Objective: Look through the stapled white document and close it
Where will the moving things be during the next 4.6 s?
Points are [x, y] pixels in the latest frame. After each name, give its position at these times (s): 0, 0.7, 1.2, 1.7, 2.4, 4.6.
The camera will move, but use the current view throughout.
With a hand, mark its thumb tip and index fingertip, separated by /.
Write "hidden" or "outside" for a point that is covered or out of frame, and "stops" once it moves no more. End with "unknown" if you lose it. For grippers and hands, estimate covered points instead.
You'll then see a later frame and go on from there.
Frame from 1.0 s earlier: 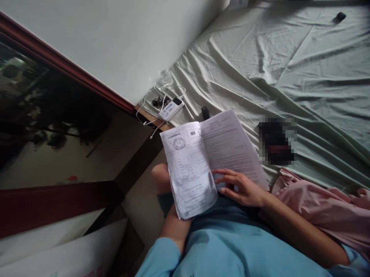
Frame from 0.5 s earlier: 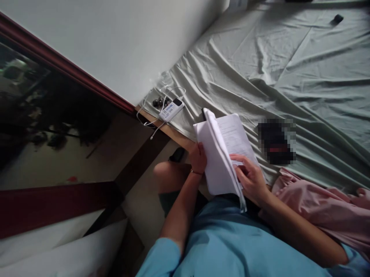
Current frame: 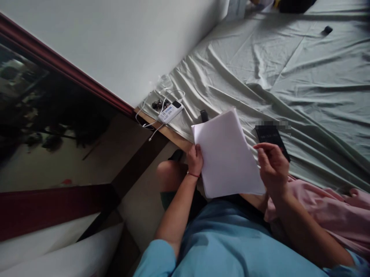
stapled white document: [226, 155] [227, 169] [228, 171] [230, 163] [236, 166] [228, 160]
left hand: [198, 143]/[199, 152] [196, 151]/[201, 153] [198, 137]/[199, 144] [201, 134]/[203, 136] [203, 135]/[203, 137] [199, 149]/[198, 153]
right hand: [259, 149]/[255, 147] [246, 152]/[240, 152] [242, 152]/[239, 154] unknown

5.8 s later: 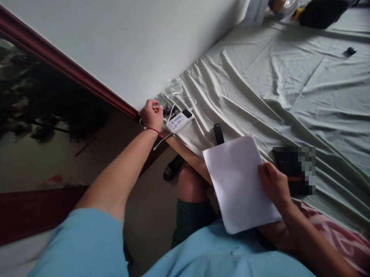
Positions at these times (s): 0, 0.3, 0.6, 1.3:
left hand: [160, 108]/[159, 105] [170, 94]/[161, 85] [176, 91]/[161, 77] [185, 94]/[166, 75]

